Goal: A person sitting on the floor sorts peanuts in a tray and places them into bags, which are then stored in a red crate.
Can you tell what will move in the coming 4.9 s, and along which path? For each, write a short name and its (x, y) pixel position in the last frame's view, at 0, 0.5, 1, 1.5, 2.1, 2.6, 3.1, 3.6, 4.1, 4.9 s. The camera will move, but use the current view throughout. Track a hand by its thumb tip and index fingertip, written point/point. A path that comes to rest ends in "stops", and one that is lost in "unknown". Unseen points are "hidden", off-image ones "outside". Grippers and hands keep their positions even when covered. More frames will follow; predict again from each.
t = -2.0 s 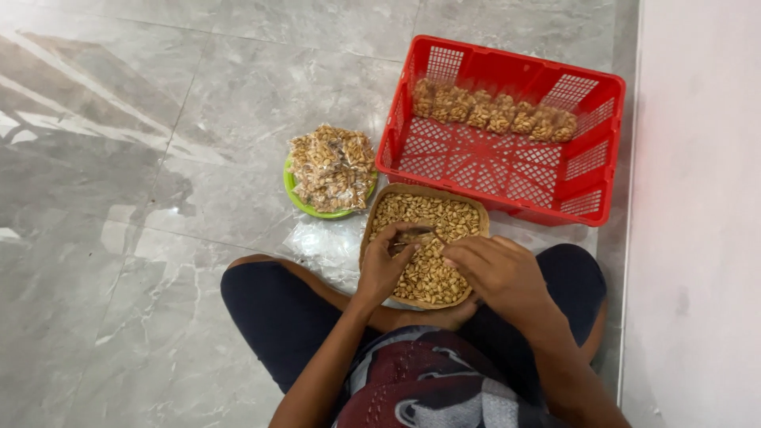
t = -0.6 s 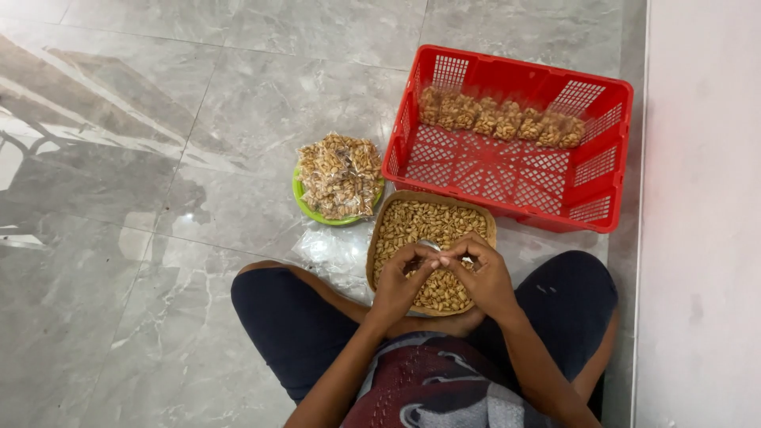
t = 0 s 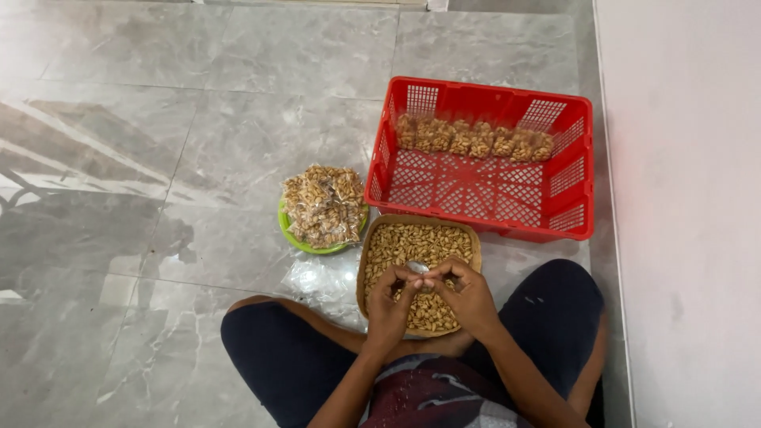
small clear plastic peanut bag: (423, 288) (424, 287) (424, 287) (427, 288) (427, 283) (420, 271) (417, 279) (416, 291) (414, 283) (424, 290)
left hand: (421, 279)/(420, 282) (423, 280)/(422, 283) (417, 284)/(417, 282) (420, 288)/(419, 280) (416, 288)/(415, 278) (410, 277)/(405, 268) (424, 295)/(410, 261) (411, 291)/(407, 290) (435, 287)/(421, 277) (420, 290)/(412, 290)
right hand: (424, 281)/(424, 277) (423, 283)/(425, 280) (423, 288)/(425, 280) (427, 286)/(428, 281) (427, 287)/(426, 283) (409, 298)/(417, 271) (430, 283)/(430, 272) (421, 290)/(418, 283) (416, 294)/(424, 273) (428, 287)/(422, 283)

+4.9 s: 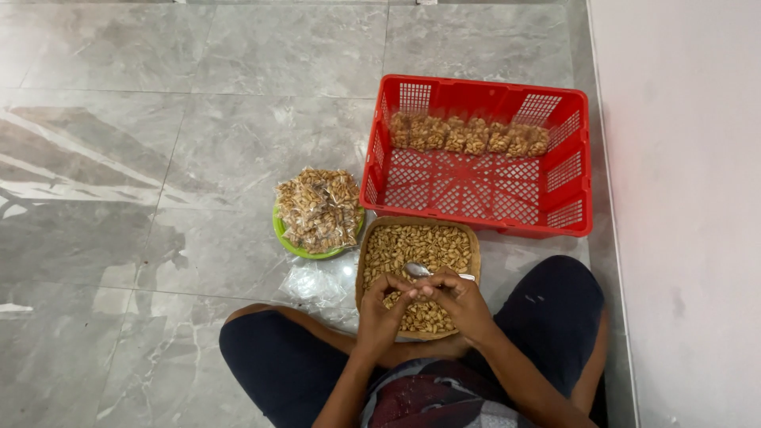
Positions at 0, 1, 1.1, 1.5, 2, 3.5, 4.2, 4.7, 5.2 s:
small clear plastic peanut bag: (421, 297) (516, 162) (509, 163) (503, 149) (509, 144) (515, 159) stops
small clear plastic peanut bag: hidden hidden hidden hidden hidden (348, 272) (414, 290) (411, 286) (416, 296)
left hand: (416, 294)/(409, 295) (254, 304)/(251, 306) (255, 305)/(252, 308) (256, 302)/(253, 307) (255, 297)/(252, 302) (337, 275)/(331, 263) (419, 298)/(419, 289) (410, 290)/(406, 285) (416, 302)/(415, 290)
right hand: (425, 291)/(419, 286) (525, 169)/(520, 160) (519, 167)/(515, 161) (503, 158)/(500, 154) (511, 154)/(516, 141) (438, 296)/(426, 287) (427, 290)/(422, 280) (432, 288)/(422, 278) (425, 300)/(423, 300)

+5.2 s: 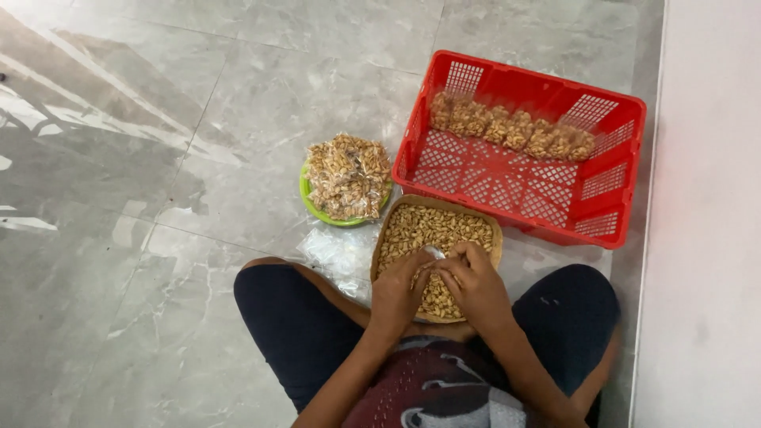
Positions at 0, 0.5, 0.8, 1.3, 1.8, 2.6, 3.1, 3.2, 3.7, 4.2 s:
metal spoon: (446, 258) (446, 258) (446, 258) (446, 258) (453, 261) (441, 254) (464, 255) (480, 248) (469, 244) (465, 251)
small clear plastic peanut bag: (432, 264) (420, 289) (419, 298) (413, 296) (403, 266) (395, 260) (397, 251) (401, 250) (417, 253) (419, 256)
left hand: (430, 270)/(432, 258) (425, 295)/(435, 271) (421, 300)/(436, 270) (417, 317)/(425, 283) (407, 286)/(407, 248) (404, 279)/(401, 241) (410, 267)/(399, 234) (414, 266)/(405, 232) (433, 267)/(421, 234) (437, 267)/(425, 231)
right hand: (440, 270)/(439, 268) (434, 294)/(425, 285) (424, 311)/(418, 294) (426, 316)/(420, 312) (462, 260)/(457, 248) (447, 255)/(444, 256) (483, 254)/(473, 254) (499, 248)/(487, 249) (489, 252)/(482, 248) (488, 260)/(480, 254)

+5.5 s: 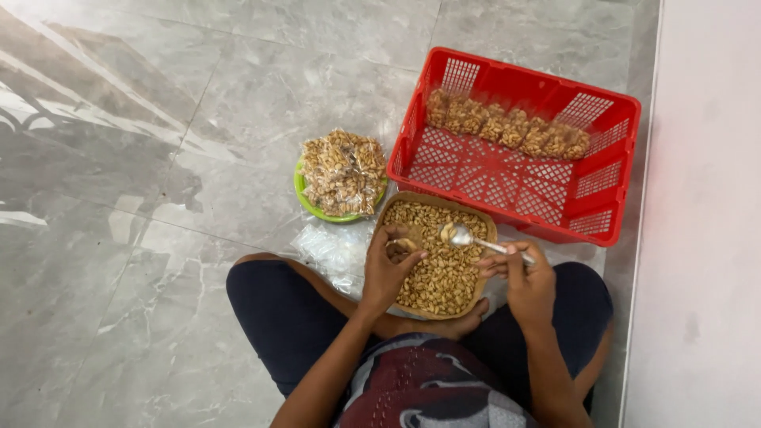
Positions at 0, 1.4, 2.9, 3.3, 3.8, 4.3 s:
metal spoon: (485, 244) (494, 241) (464, 261) (452, 252) stops
small clear plastic peanut bag: (404, 243) (423, 238) (419, 234) (435, 255) (435, 262) (441, 281)
left hand: (423, 249)/(405, 230) (429, 243)/(425, 228) (427, 242)/(422, 220) (442, 263)/(439, 244) (431, 255)/(434, 257) (436, 278)/(435, 276)
right hand: (510, 245)/(496, 247) (526, 242)/(511, 244) (485, 268)/(493, 256) (443, 253)/(442, 241) (432, 261)/(434, 260) (445, 281)/(445, 274)

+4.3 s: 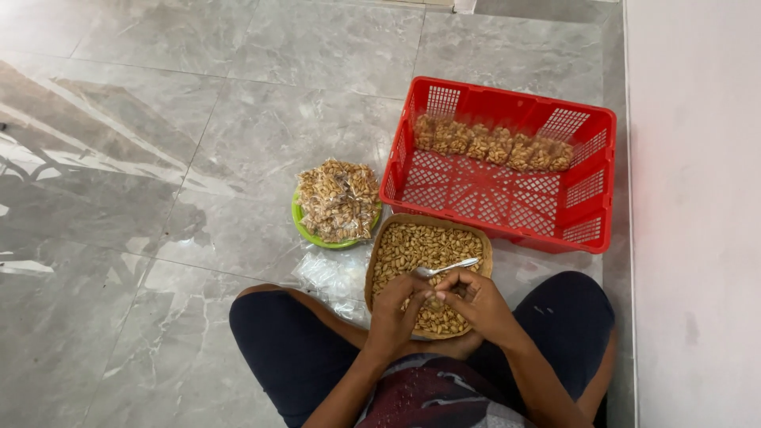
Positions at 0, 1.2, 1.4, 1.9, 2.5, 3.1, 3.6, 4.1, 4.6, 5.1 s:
small clear plastic peanut bag: (433, 298) (500, 174) (527, 175) (566, 168) (566, 158) (558, 163) stops
empty clear plastic bag: hidden hidden hidden hidden hidden hidden hidden (373, 273) (414, 300) (412, 270)
left hand: (429, 296)/(427, 294) (285, 301)/(259, 293) (283, 302)/(259, 294) (282, 303)/(263, 294) (283, 301)/(265, 290) (323, 287)/(310, 271) (351, 297)/(350, 289) (359, 285)/(358, 280) (417, 306)/(389, 262) (406, 278)/(406, 277)
right hand: (439, 298)/(438, 291) (509, 178)/(505, 178) (538, 180)/(534, 180) (573, 173)/(572, 173) (573, 173)/(577, 157) (486, 327)/(484, 297) (486, 312)/(508, 287) (447, 306)/(442, 288) (435, 304)/(434, 303) (604, 281)/(656, 289)

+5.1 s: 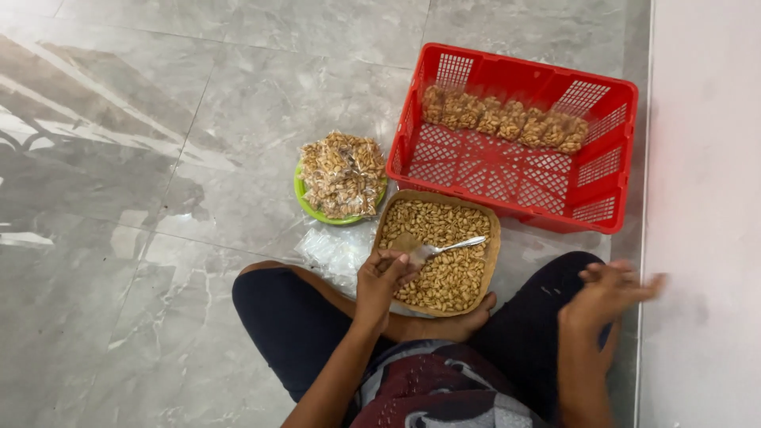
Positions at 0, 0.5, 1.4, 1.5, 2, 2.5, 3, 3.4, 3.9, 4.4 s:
empty clear plastic bag: (409, 251) (440, 268) (439, 276) (439, 277) (442, 277) (439, 276) (430, 281) (421, 293) (427, 283) (421, 276)
left hand: (403, 258)/(402, 258) (432, 273)/(434, 275) (430, 276)/(429, 280) (431, 278)/(430, 280) (438, 280)/(433, 280) (437, 287)/(432, 282) (436, 288)/(431, 282) (424, 300)/(434, 286) (435, 288)/(442, 254) (424, 280)/(429, 256)
right hand: (605, 263)/(657, 271) (455, 271)/(454, 252) (453, 275)/(451, 260) (452, 275)/(455, 263) (452, 277)/(452, 254) (450, 280)/(454, 265) (439, 287)/(436, 282) (426, 305)/(421, 292) (429, 296)/(422, 276) (428, 285)/(419, 270)

